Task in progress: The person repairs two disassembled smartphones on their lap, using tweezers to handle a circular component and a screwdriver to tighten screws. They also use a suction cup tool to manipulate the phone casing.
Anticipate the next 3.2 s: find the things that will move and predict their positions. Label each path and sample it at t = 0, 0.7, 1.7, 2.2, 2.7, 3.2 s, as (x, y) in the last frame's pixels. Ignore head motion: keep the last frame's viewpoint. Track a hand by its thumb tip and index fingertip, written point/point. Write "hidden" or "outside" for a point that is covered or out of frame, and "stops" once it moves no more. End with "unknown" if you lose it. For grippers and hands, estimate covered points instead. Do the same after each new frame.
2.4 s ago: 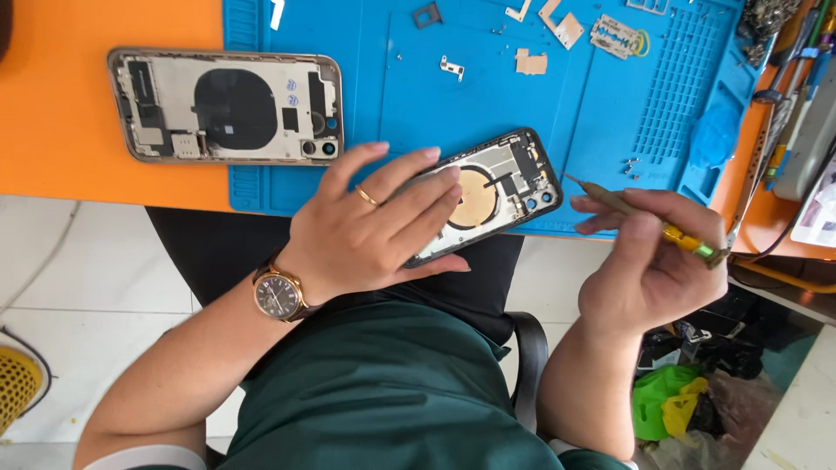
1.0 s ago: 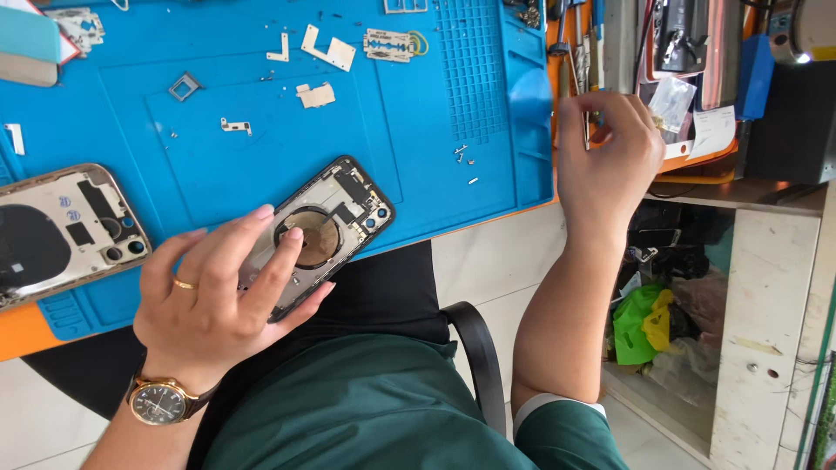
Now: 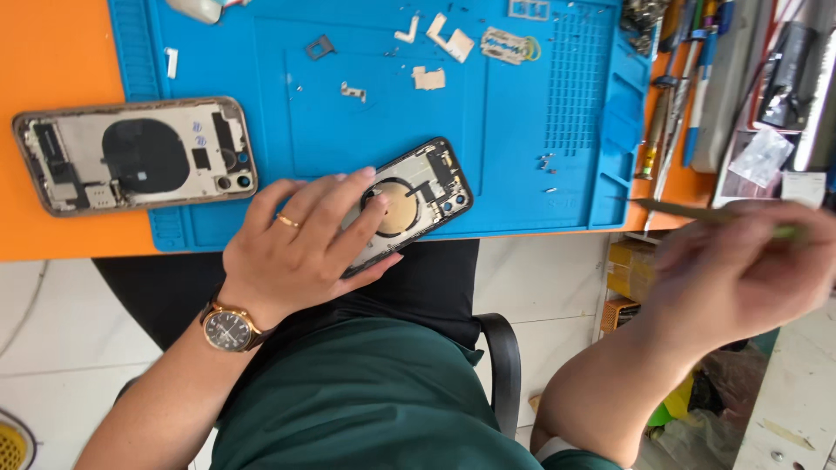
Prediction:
yellow and olive precision screwdriver: (731, 219) (499, 155) (520, 259) (506, 275) (719, 142) (556, 162)
left hand: (401, 260)/(383, 201) (398, 254)/(396, 196) (419, 277)/(419, 263) (433, 267)/(430, 264) (417, 249)/(408, 195) (416, 269)/(407, 206)
right hand: (748, 207)/(720, 216) (488, 156)/(490, 147) (545, 256)/(534, 249) (503, 262)/(493, 260) (699, 116)/(687, 155) (566, 160)/(559, 149)

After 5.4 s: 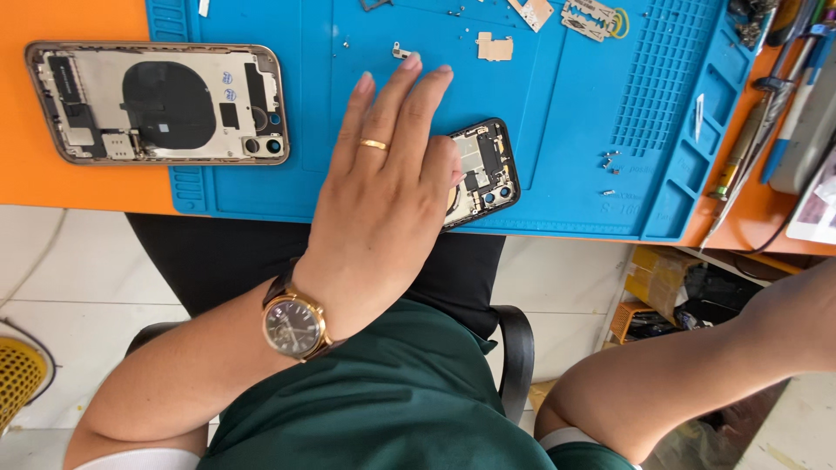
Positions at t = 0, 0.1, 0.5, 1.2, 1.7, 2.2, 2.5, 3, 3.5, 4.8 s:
black-framed phone housing: (441, 187) (433, 188) (438, 187) (422, 191) (425, 190) (423, 192) (424, 192) (423, 190) (431, 193) (430, 192)
yellow and olive precision screwdriver: hidden hidden (530, 252) (528, 198) (523, 197) (513, 196) (503, 189) (485, 187) (478, 196) (489, 192)
round translucent blue film: hidden hidden (459, 214) (456, 186) (451, 196) (442, 207) (435, 193) (430, 192) (429, 196) (440, 196)
left hand: (457, 147)/(434, 165) (428, 168)/(406, 178) (372, 186)/(351, 202) (360, 183)/(353, 196) (357, 191)/(349, 212) (369, 200)/(351, 210) (375, 203)/(363, 202) (384, 206)/(370, 201) (394, 213)/(378, 198) (425, 241)/(385, 192)

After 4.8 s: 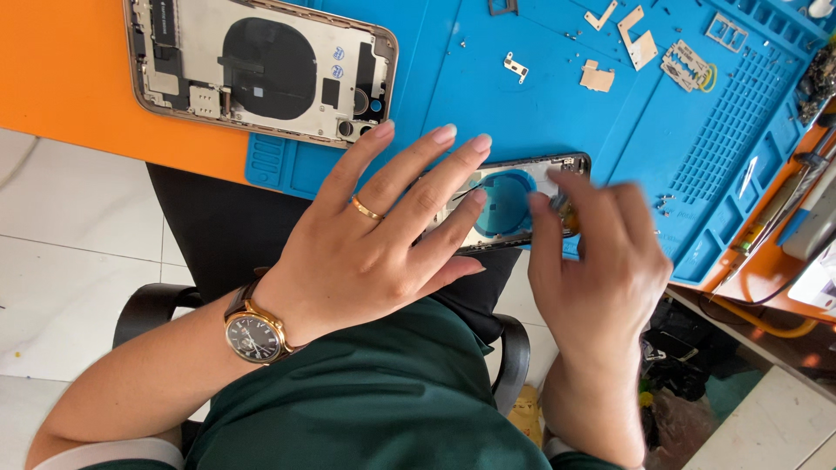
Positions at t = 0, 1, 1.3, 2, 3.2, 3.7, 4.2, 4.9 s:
black-framed phone housing: (504, 204) (509, 210) (509, 210) (509, 210) (509, 210) (531, 215) (537, 211) (526, 207)
yellow and olive precision screwdriver: (567, 215) (677, 414) outside (508, 348) (474, 393) (693, 260) (590, 230) (578, 216)
small thin black strip: hidden (555, 137) (550, 127) (558, 117) hidden outside stops
left hand: (501, 254)/(477, 199) (548, 144)/(561, 144) (545, 114)/(557, 126) (570, 102)/(539, 110) unknown
right hand: (543, 192)/(551, 178) (506, 410)/(530, 417) outside (462, 348)/(439, 346) (456, 389)/(409, 376) (722, 280)/(708, 268) (593, 229)/(591, 234) (590, 225)/(595, 194)

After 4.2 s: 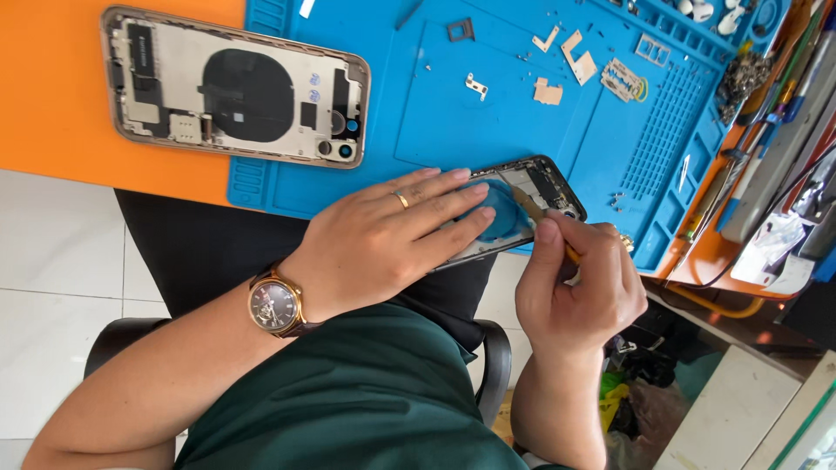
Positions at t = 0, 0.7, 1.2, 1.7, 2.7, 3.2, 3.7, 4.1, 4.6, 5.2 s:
yellow and olive precision screwdriver: (705, 202) (705, 202) (705, 202) (705, 202) (705, 202) (705, 202) (705, 202) (705, 202) (705, 202) (718, 178)
yellow and olive precision screwdriver: (546, 225) (527, 213) (516, 212) (523, 216) (534, 259) (805, 205) (796, 196) (788, 190) (779, 181) (779, 181)
right hand: (549, 223)/(547, 229) (545, 219)/(547, 192) (560, 217)/(565, 181) (563, 222)/(595, 187) (557, 276)/(653, 244) (806, 212)/(820, 190) (725, 226)/(718, 225) (712, 209)/(723, 212) (738, 238)/(704, 266) (705, 197)/(705, 213)

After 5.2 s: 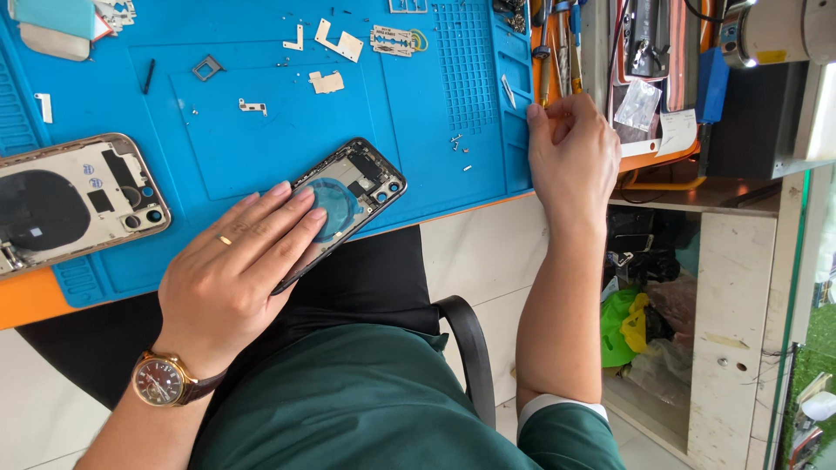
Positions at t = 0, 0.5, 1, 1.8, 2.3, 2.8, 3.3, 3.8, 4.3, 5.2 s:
black-framed phone housing: (324, 211) (323, 211) (317, 208) (314, 209) (312, 208) (309, 214) stops
yellow and olive precision screwdriver: (546, 86) (572, 164) (445, 180) (342, 198) (339, 200) (329, 204) (326, 214) (342, 210) (327, 215) (315, 211)
left hand: (309, 243)/(322, 212) (304, 240)/(314, 214) (297, 238)/(308, 213) (303, 233)/(302, 214) (297, 230)/(300, 215) (297, 233)/(301, 215) (302, 238)/(306, 212) (294, 237)/(302, 214) (297, 237)/(302, 213) (289, 232)/(299, 216)
right hand: (537, 109)/(548, 122) (595, 157)/(581, 164) (445, 177)/(451, 161) (344, 184)/(345, 189) (344, 185)/(345, 186) (338, 206)/(319, 168) (331, 214)/(312, 174) (349, 205)/(327, 168) (336, 214)/(312, 178) (336, 213)/(321, 175)

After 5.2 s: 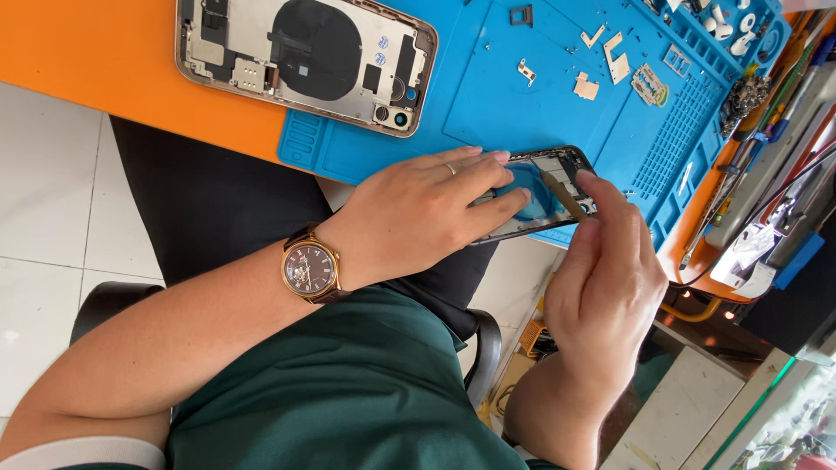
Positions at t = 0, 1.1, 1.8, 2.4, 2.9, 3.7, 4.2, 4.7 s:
black-framed phone housing: (522, 196) (519, 199) (520, 203) (543, 206) (548, 204) (541, 215) stops
yellow and olive precision screwdriver: (572, 208) (577, 214) (581, 201) (574, 192) (622, 235) (595, 218) stops
left hand: (488, 201)/(516, 194) (485, 202)/(515, 195) (491, 291)/(518, 206) (529, 283)/(560, 150) (512, 227)/(530, 212) (512, 219)/(528, 209) stops
right hand: (594, 220)/(588, 177) (578, 212)/(575, 185) (581, 208)/(585, 189) (576, 202)/(577, 180) (626, 241)/(631, 237) (603, 210)/(591, 211) (607, 212)/(591, 215) (609, 212)/(596, 203)

